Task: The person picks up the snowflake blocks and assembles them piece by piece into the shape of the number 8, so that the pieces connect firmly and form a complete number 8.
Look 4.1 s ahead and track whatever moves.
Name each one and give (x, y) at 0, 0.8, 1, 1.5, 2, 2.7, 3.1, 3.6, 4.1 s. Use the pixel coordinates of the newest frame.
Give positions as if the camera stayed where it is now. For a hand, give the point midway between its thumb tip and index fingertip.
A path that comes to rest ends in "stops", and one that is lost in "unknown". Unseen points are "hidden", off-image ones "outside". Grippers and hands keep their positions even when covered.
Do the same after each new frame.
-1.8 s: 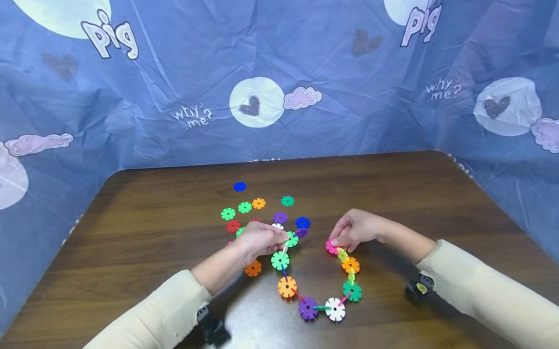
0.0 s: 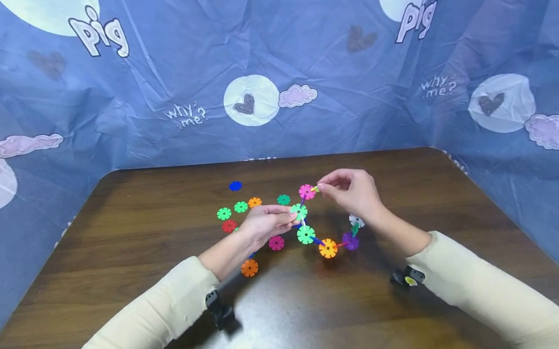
multicolored snowflake block assembly: (328, 222) (337, 222) (341, 223) (343, 227) (341, 227) (334, 230) (331, 228) (333, 228) (335, 233)
purple snowflake block: (303, 202) (315, 206) (319, 206) (320, 214) (317, 214) (310, 219) (308, 220) (310, 219) (313, 224)
left hand: (294, 211) (297, 209) (296, 214) (297, 219) (295, 213) (297, 217) (297, 219) (287, 223) (276, 240)
right hand: (315, 187) (310, 213) (314, 214) (315, 221) (313, 221) (308, 226) (306, 226) (308, 226) (311, 230)

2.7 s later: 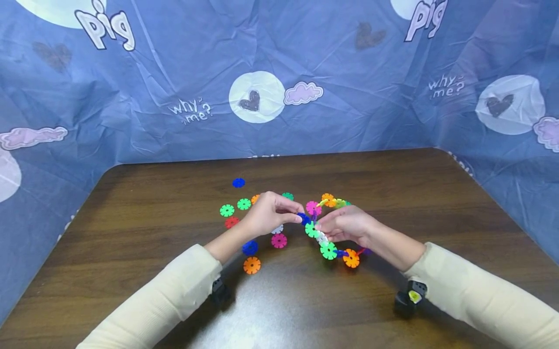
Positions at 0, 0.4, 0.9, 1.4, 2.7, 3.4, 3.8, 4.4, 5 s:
multicolored snowflake block assembly: (338, 230) (335, 227) (337, 227) (339, 232) (334, 233) (337, 235) (341, 264) (332, 256) (332, 252)
purple snowflake block: (314, 218) (312, 219) (314, 218) (317, 223) (311, 227) (314, 223) (316, 243) (309, 233) (310, 230)
blue snowflake block: (304, 219) (304, 221) (304, 220) (308, 225) (302, 230) (304, 224) (307, 242) (299, 231) (301, 226)
pink snowflake block: (279, 240) (279, 240) (279, 240) (279, 240) (292, 225) (297, 217) (304, 230) (296, 221) (298, 216)
left hand: (301, 215) (300, 218) (291, 221) (280, 238) (289, 218) (294, 212) (301, 222) (294, 213) (275, 224)
right hand: (311, 225) (310, 225) (311, 224) (315, 229) (309, 233) (311, 229) (310, 210) (297, 217) (299, 213)

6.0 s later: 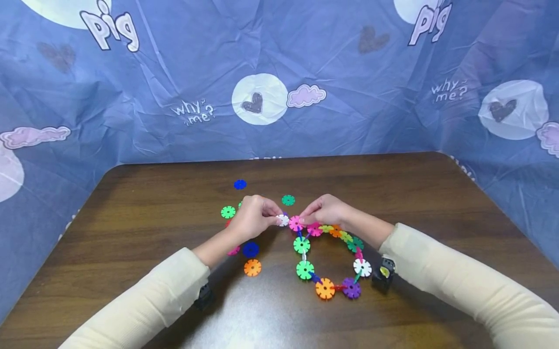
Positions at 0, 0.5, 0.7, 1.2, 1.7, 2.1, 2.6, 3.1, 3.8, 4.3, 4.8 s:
multicolored snowflake block assembly: (330, 257) (333, 260) (335, 261) (338, 261) (340, 261) (339, 260) (341, 257) (341, 258) (338, 257) (345, 253) (345, 255)
blue snowflake block: (300, 234) (301, 238) (304, 238) (307, 238) (308, 236) (309, 235) (311, 231) (310, 233) (309, 231) (320, 225) (318, 227)
pink snowflake block: (296, 223) (297, 228) (298, 228) (301, 228) (301, 227) (303, 226) (305, 220) (304, 222) (305, 221) (317, 215) (316, 217)
white snowflake block: (282, 220) (285, 222) (287, 222) (290, 222) (291, 223) (293, 220) (296, 214) (295, 215) (297, 213) (309, 207) (308, 208)
left hand: (280, 217) (283, 218) (286, 218) (288, 218) (289, 218) (291, 217) (294, 212) (293, 213) (294, 210) (285, 197) (288, 199)
right hand: (296, 219) (296, 223) (298, 222) (303, 223) (300, 223) (302, 221) (303, 217) (304, 218) (299, 212) (311, 208) (311, 210)

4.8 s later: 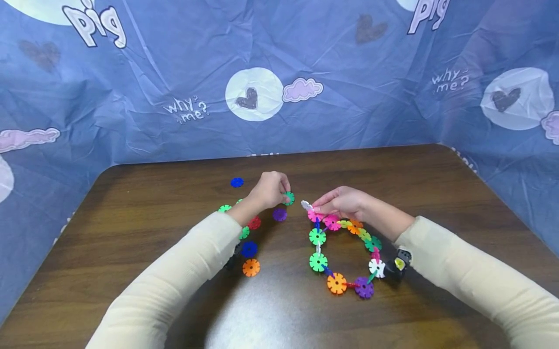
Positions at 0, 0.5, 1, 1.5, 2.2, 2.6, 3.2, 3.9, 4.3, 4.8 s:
multicolored snowflake block assembly: (344, 252) (342, 252) (346, 253) (339, 251) (326, 252) (326, 250) (327, 253) (328, 255) (326, 256) (321, 257)
blue snowflake block: (317, 225) (315, 225) (316, 229) (313, 224) (308, 223) (308, 223) (308, 226) (308, 229) (308, 229) (304, 230)
teal green snowflake block: (288, 199) (294, 199) (296, 204) (297, 200) (299, 196) (299, 195) (297, 200) (296, 203) stops
purple snowflake block: (279, 215) (279, 215) (279, 215) (279, 215) (279, 215) (279, 215) (280, 213) (284, 203) stops
left hand: (286, 196) (291, 195) (292, 200) (292, 195) (293, 191) (286, 199) (277, 212) (280, 199) stops
right hand: (309, 207) (307, 208) (306, 211) (305, 206) (298, 191) (298, 192) (297, 196) (296, 198) stops

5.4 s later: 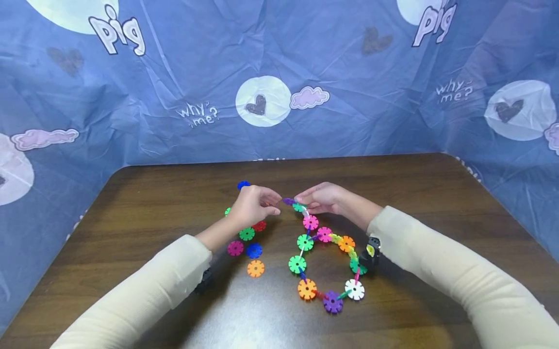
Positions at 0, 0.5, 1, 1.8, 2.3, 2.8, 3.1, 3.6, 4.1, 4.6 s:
multicolored snowflake block assembly: (327, 259) (329, 259) (329, 260) (329, 262) (330, 262) (333, 262) (298, 265) (310, 270) (310, 265) (310, 266)
purple snowflake block: (314, 238) (317, 238) (318, 241) (317, 242) (318, 243) (319, 242) (295, 245) (305, 249) stops
blue snowflake block: (308, 233) (312, 233) (312, 235) (311, 238) (312, 237) (312, 236) (292, 238) (301, 243) stops
pink snowflake block: (311, 222) (315, 223) (315, 225) (314, 227) (314, 227) (314, 226) (299, 230) (308, 234) stops
teal green snowflake block: (298, 207) (304, 208) (304, 208) (301, 211) (301, 211) (300, 211) (298, 209) (306, 213) stops
purple snowflake block: (289, 202) (295, 201) (296, 203) (293, 205) (294, 205) (293, 206) (291, 202) (299, 206) stops
orange snowflake block: (255, 269) (256, 268) (262, 248) (280, 202) (283, 203) (282, 204) (284, 196) (290, 200) stops
left hand: (278, 205) (260, 261) (263, 247) (277, 199) (280, 200) (280, 200) (278, 194) (283, 199) (259, 221) (258, 220)

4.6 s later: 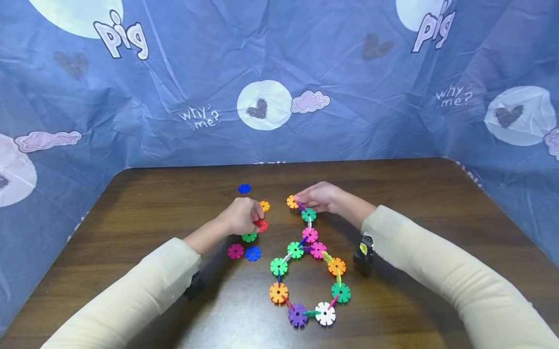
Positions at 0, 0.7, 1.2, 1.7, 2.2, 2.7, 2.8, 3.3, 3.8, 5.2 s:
red snowflake block: (261, 226) (280, 202) (283, 201) (281, 199) (287, 201) (287, 202) (287, 202) (287, 200) (285, 202) (291, 200)
orange snowflake block: (264, 206) hidden hidden hidden (264, 205) (272, 204) (274, 204) (276, 203) (275, 204) (281, 200)
left hand: (258, 223) (278, 202) (280, 201) (278, 200) (264, 205) (269, 201) (270, 200) (272, 199) stops
right hand: (292, 197) (291, 197) (291, 199) (286, 197) (291, 198) (292, 199) (292, 198) (291, 198) (290, 200) (280, 194)

